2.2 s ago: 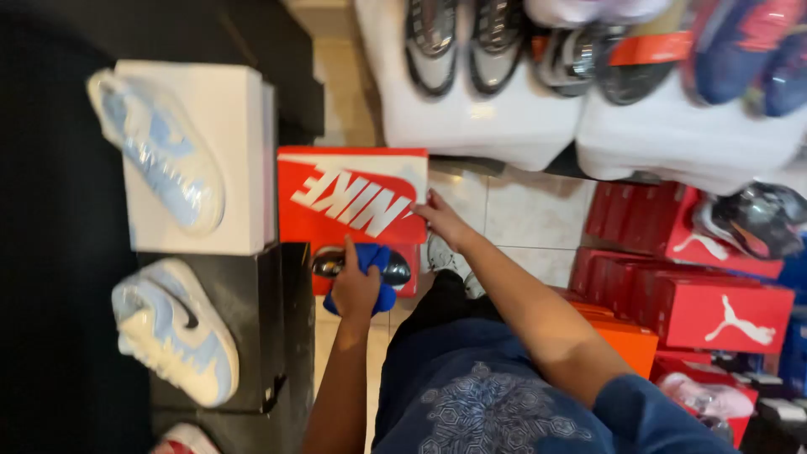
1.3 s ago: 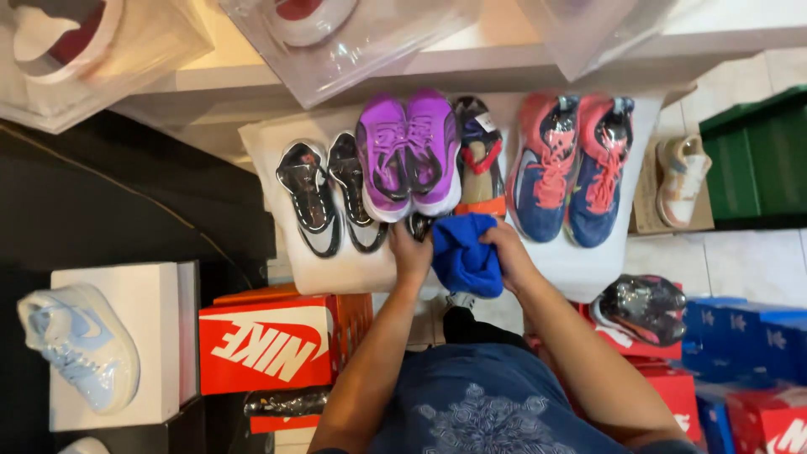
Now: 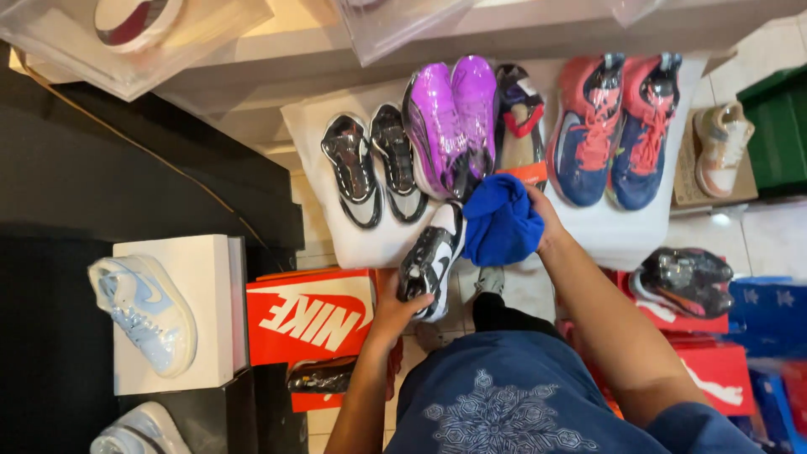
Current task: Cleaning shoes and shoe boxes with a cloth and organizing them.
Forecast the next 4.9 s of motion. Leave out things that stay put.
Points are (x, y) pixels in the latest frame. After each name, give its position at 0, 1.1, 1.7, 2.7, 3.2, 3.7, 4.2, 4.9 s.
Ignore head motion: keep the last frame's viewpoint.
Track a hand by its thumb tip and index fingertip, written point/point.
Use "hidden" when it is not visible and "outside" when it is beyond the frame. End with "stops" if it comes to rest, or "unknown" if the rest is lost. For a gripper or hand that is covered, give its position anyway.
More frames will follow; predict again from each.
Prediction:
blue cloth: (502, 222) (576, 314) (768, 393) (747, 436) (735, 353) (768, 362) (766, 325) (653, 357)
black and white Nike sneaker: (432, 260) (528, 270) (695, 314) (631, 252) (646, 232) (616, 287) (623, 302) (631, 228)
left hand: (439, 297)/(412, 269) (523, 349)/(525, 292) (648, 330)/(666, 290) (596, 302)/(583, 238) (595, 336)/(605, 279) (583, 330)/(601, 284) (577, 325)/(591, 276) (596, 301)/(585, 241)
right hand: (513, 183)/(504, 189) (548, 350)/(576, 308) (798, 390)/outside outside/(791, 448) (648, 406)/(741, 350) (791, 377)/outside (801, 294)/(731, 277) (590, 384)/(661, 359)

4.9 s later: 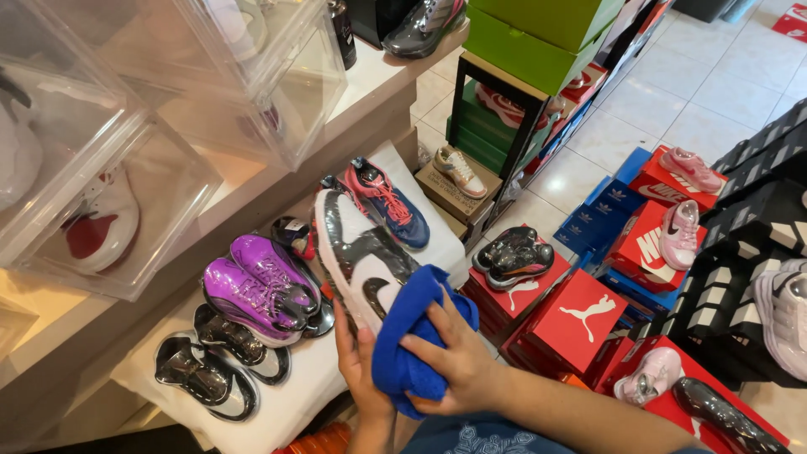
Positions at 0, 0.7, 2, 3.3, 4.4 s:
blue cloth: (414, 338) (478, 327) (396, 355) (400, 391) outside
black and white Nike sneaker: (363, 271) (404, 286) (369, 299) outside outside
left hand: (363, 332)/(340, 300) (375, 329)/(368, 290) (332, 350)/(371, 331) outside outside
right hand: (408, 389)/(404, 337) (433, 275)/(411, 232) (412, 379)/(385, 321) (364, 359)/(350, 383) outside

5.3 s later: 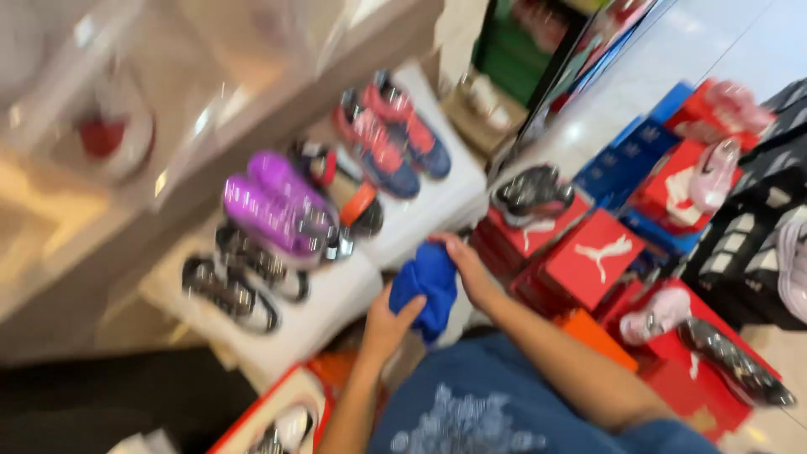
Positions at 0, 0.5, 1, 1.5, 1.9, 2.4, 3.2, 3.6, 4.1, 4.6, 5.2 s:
blue cloth: (426, 288) (541, 218) (600, 234) (563, 275) (591, 312) (636, 276) (613, 262) (620, 269) (680, 301) outside (726, 448)
red Puma shoe box with white logo: (595, 255) (595, 255) (595, 255) (595, 255) (595, 255) (595, 255) (595, 259) (600, 256) (667, 268) (703, 436) (692, 441)
left hand: (427, 301)/(413, 280) (542, 206)/(536, 197) (602, 231)/(587, 216) (579, 254)/(585, 264) (558, 264)/(549, 269) (601, 222)/(599, 222) (608, 223)/(603, 217) (616, 220)/(602, 218) (678, 217)/(655, 218) (707, 374)/(684, 362) (738, 401)/(721, 388)
right hand: (450, 242)/(432, 236) (542, 225)/(540, 184) (618, 245)/(622, 234) (570, 279)/(587, 284) (598, 310)/(615, 329) (586, 272)/(611, 265) (620, 254)/(622, 261) (637, 264)/(625, 275) (689, 306)/(688, 305) outside (707, 423)/(749, 448)

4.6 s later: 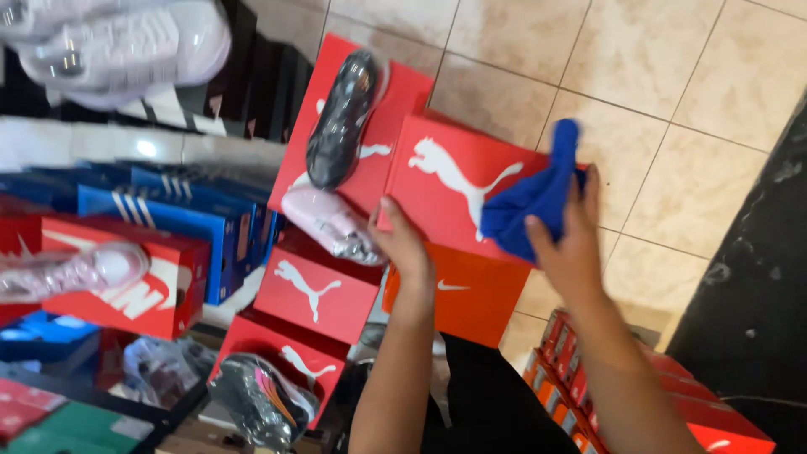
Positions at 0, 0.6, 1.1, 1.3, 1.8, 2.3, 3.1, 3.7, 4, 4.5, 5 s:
blue cloth: (530, 204) (479, 162) (456, 150) (537, 169) (550, 184) (545, 208) (486, 206) (428, 181) (395, 170) (471, 244) (442, 231)
left hand: (386, 198)/(380, 204) (406, 159)/(392, 156) (402, 165)/(389, 161) (404, 161)/(391, 158) (407, 162)/(393, 161) (404, 162)/(392, 164) (405, 159)/(395, 154) (428, 178)/(401, 141) (390, 160)/(404, 154) (462, 254)/(438, 240) (416, 217)/(411, 213)
right hand: (527, 220)/(568, 171) (455, 187)/(466, 137) (427, 121)/(442, 120) (531, 138)/(533, 134) (534, 194)/(555, 145) (550, 176)/(578, 159) (440, 251)/(462, 193) (469, 195)/(503, 143) (468, 196)/(508, 139) (472, 194)/(500, 132) (477, 188)/(508, 127)

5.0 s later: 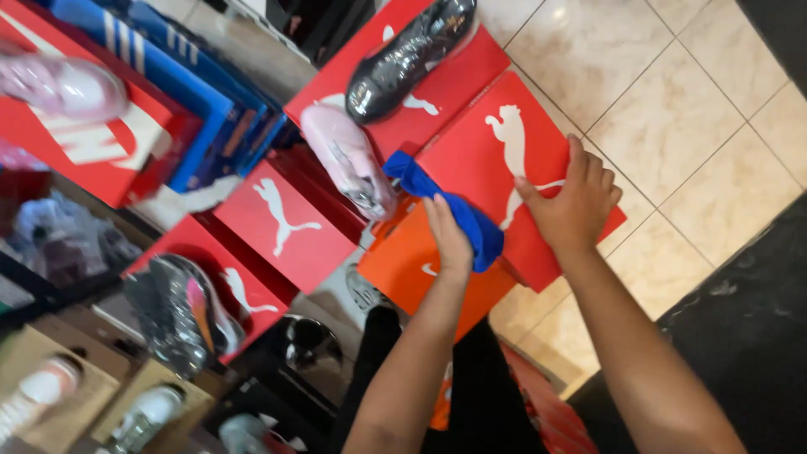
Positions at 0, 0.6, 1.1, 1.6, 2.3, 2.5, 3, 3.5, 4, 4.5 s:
blue cloth: (454, 212) (501, 265) (472, 167) (429, 162) (475, 282) (550, 220) (645, 101) (658, 113) (663, 125) (672, 124)
red Puma shoe box with white logo: (520, 177) (522, 182) (521, 181) (522, 181) (527, 187) (561, 189) (526, 157) (516, 162) (503, 176) (505, 175)
left hand: (439, 187)/(428, 183) (467, 246)/(480, 226) (486, 147)/(445, 130) (469, 88)/(449, 110) (434, 244)/(436, 229) (519, 166)/(473, 156) (677, 197)/(687, 148) (674, 185)/(702, 144) (675, 200)/(707, 162) (693, 191)/(716, 164)
right hand: (515, 182)/(572, 136) (518, 185)/(571, 142) (515, 186)/(568, 141) (513, 183)/(567, 139) (601, 209)/(594, 164) (630, 241)/(615, 182) (579, 238)/(595, 195) (573, 252)/(586, 207) (565, 272)/(573, 230) (573, 269)/(571, 235)

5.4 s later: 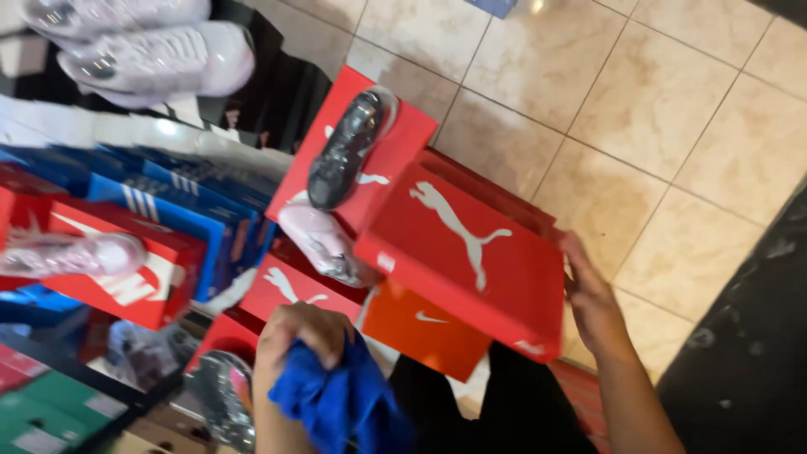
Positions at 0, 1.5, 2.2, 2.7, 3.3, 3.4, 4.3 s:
blue cloth: (338, 397) (544, 354) (538, 358) (584, 351) (510, 384) (477, 382) (362, 340)
red Puma shoe box with white logo: (464, 250) (605, 340) (592, 345) (595, 351) stops
left hand: (284, 329)/(325, 359) (557, 334)/(551, 328) (550, 342)/(544, 341) (588, 327)/(586, 323) (487, 376)/(493, 363) (426, 373)/(429, 357) (278, 286)/(258, 270)
right hand: (574, 307)/(562, 245) (653, 353)/(655, 346) (619, 367)/(640, 355) (611, 328)/(619, 335) (503, 400)/(510, 362) (476, 388)/(477, 356) (355, 323)/(359, 330)

